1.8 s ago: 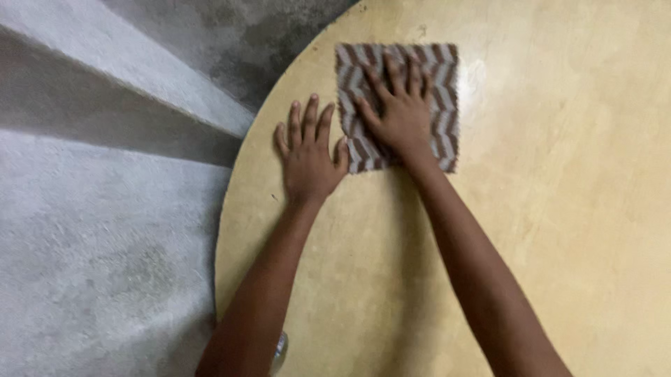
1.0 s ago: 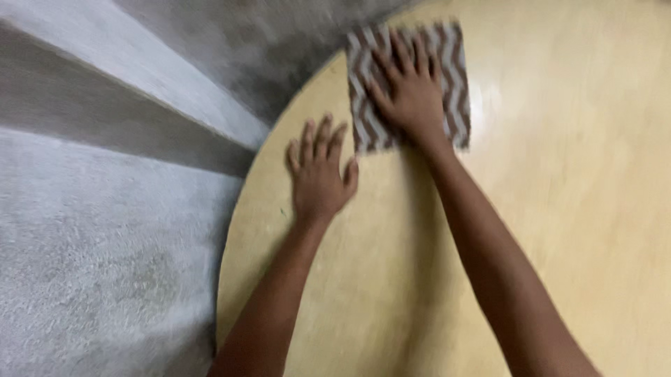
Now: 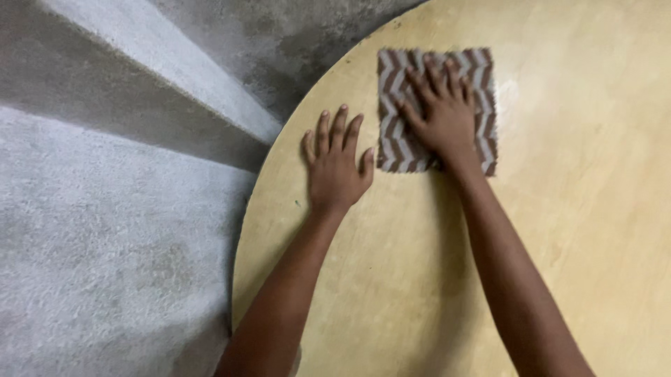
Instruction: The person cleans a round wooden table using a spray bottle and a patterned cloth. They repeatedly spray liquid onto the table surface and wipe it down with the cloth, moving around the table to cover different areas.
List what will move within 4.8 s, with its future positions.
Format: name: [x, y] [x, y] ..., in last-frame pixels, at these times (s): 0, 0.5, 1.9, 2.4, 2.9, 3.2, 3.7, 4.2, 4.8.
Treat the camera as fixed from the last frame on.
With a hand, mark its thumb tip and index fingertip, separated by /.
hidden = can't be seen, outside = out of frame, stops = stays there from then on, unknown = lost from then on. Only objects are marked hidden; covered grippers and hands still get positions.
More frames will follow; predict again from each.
brown and grey zigzag cloth: [437, 111] [432, 128] [433, 166] [425, 191] [427, 189] [428, 194] [431, 195] [426, 195] [423, 215]
left hand: [368, 151]/[355, 115] [367, 148]/[356, 113] [368, 143]/[354, 104] [368, 144]/[351, 104] [368, 145]/[354, 107] [371, 143]/[356, 107] [374, 181]/[356, 149] [368, 185]/[353, 152] [367, 182]/[353, 150]
right hand: [399, 103]/[409, 67] [397, 122]/[405, 86] [394, 157]/[406, 123] [387, 184]/[396, 150] [391, 182]/[398, 147] [392, 186]/[400, 152] [398, 187]/[405, 155] [387, 196]/[392, 157] [383, 212]/[391, 176]

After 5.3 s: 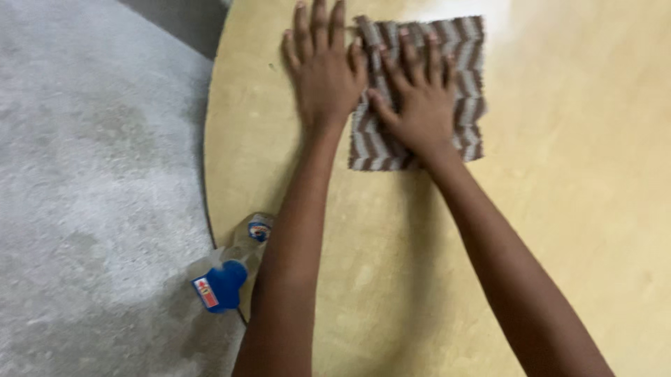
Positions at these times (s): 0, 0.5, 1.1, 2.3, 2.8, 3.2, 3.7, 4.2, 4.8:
brown and grey zigzag cloth: [418, 94] [424, 100] [439, 111] [434, 140] [439, 155] [439, 183] [441, 194] [429, 204] [435, 224]
left hand: [354, 47]/[335, 6] [354, 38]/outside [355, 50]/[335, 8] [365, 128]/[351, 84] [363, 126]/[349, 84] [364, 131]/[348, 91] [363, 126]/[347, 86] [362, 123]/[346, 85] [368, 236]/[353, 199]
right hand: [370, 92]/[384, 45] [377, 97]/[388, 52] [404, 105]/[416, 62] [393, 136]/[411, 93] [398, 154]/[416, 111] [401, 184]/[411, 143] [402, 198]/[410, 158] [391, 207]/[399, 169] [400, 224]/[410, 188]

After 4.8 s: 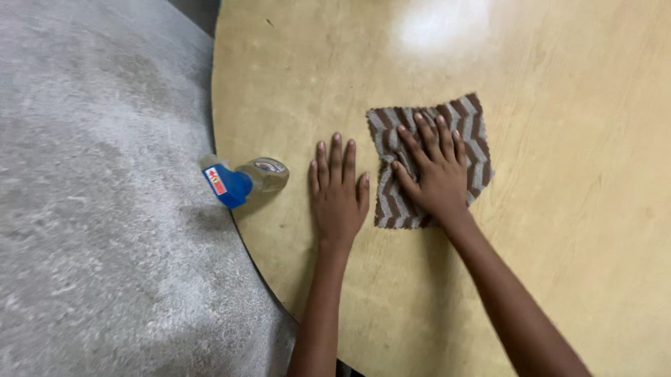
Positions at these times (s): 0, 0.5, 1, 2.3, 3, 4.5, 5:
brown and grey zigzag cloth: [430, 162] [424, 166] [424, 167] [424, 167] [425, 168] [417, 138] [443, 176]
clear spray bottle with blue trigger: [247, 180] [247, 180] [316, 154] [309, 141] [266, 180] [269, 174] [269, 174]
left hand: [365, 174]/[349, 138] [289, 203]/[228, 204] [337, 120]/[325, 114] [348, 110]/[332, 114] [286, 176]/[236, 136] [352, 151]/[339, 116] [358, 159]/[342, 124]
right hand: [395, 161]/[402, 124] [411, 196]/[417, 161] [407, 207]/[414, 177] [419, 166]/[432, 141] [398, 177]/[409, 142] [375, 143]/[377, 106] [402, 179]/[407, 146]

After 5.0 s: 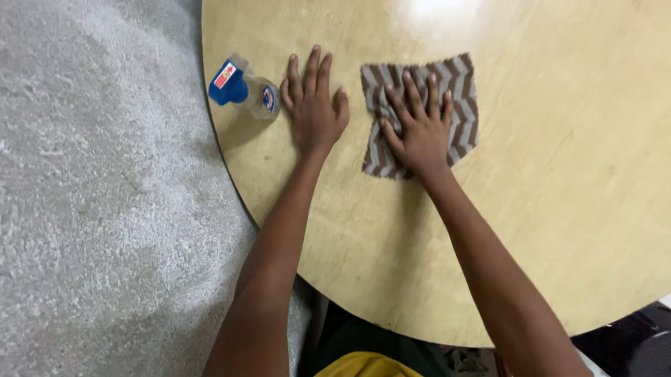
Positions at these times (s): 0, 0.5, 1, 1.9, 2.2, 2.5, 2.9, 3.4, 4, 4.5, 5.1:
brown and grey zigzag cloth: [419, 116] [416, 145] [404, 153] [397, 174] [387, 226] [396, 222] [380, 262] [380, 267] [376, 279] [378, 290] [382, 265]
left hand: [340, 94]/[326, 55] [344, 92]/[325, 52] [350, 92]/[332, 52] [337, 201]/[324, 170] [338, 218]/[323, 189] [340, 239]/[326, 208] [337, 268]/[327, 240] [346, 268]/[333, 247] [351, 281]/[336, 278] [354, 280]/[340, 257] [375, 250]/[366, 218]
right hand: [381, 119]/[388, 84] [383, 152]/[387, 120] [365, 156]/[371, 123] [357, 176]/[365, 144] [349, 230]/[355, 200] [356, 219]/[364, 190] [346, 263]/[347, 236] [359, 267]/[364, 236] [408, 305]/[415, 290] [421, 291]/[435, 272] [402, 259]/[406, 229]

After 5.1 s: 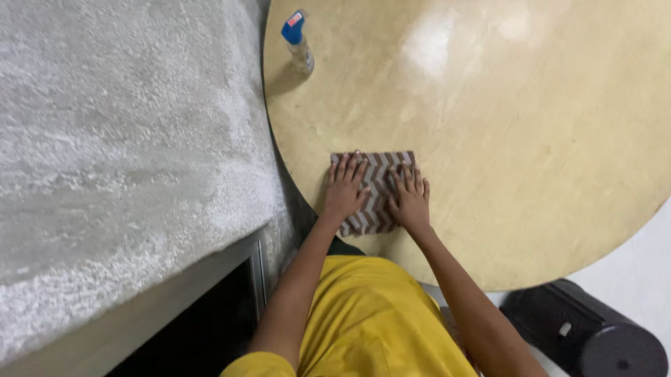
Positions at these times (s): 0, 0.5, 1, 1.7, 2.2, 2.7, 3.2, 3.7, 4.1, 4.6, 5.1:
clear spray bottle with blue trigger: [299, 46] [299, 46] [336, 62] [364, 106] [377, 124] [359, 97] [346, 107] [341, 85] [347, 42] [364, 1] [427, 26]
left hand: [369, 186]/[365, 158] [330, 130]/[311, 109] [325, 120]/[310, 96] [326, 119]/[310, 96] [326, 117]/[310, 94] [322, 112]/[307, 89] [334, 109]/[338, 101] [321, 106]/[300, 85] stops
right hand: [389, 194]/[394, 169] [309, 91]/[329, 45] [322, 52]/[330, 37] [344, 87]/[354, 91] [356, 106]/[362, 98] [340, 86]/[350, 79] [323, 86]/[336, 94] [316, 58]/[333, 71] [324, 16]/[343, 32] outside outside

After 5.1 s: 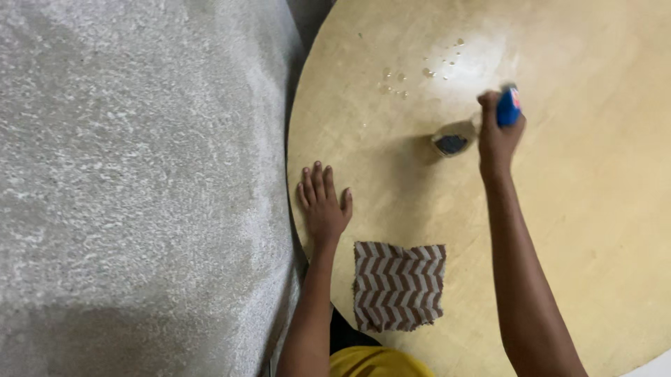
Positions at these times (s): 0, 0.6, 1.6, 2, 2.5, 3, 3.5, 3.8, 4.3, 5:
brown and grey zigzag cloth: [398, 286] [398, 286] [398, 289] [398, 295] [409, 261] [407, 245] [390, 227] [379, 200] [388, 186] [381, 190]
clear spray bottle with blue trigger: [478, 126] [560, 228] [572, 251] stops
left hand: [346, 190]/[325, 167] [347, 201]/[329, 178] [362, 281]/[346, 253] [357, 275]/[349, 251] [343, 231]/[329, 207] [344, 229]/[331, 204] [343, 229]/[331, 204] [342, 230]/[332, 204] [342, 226]/[333, 201] [340, 140]/[329, 114]
right hand: [490, 93]/[485, 97] [574, 213]/[571, 212] [385, 304]/[401, 277] [362, 293]/[368, 267] [375, 256]/[384, 231] [373, 238]/[380, 213] [360, 226]/[363, 200] [341, 199]/[346, 174] [348, 181]/[355, 154] [347, 182]/[348, 153]

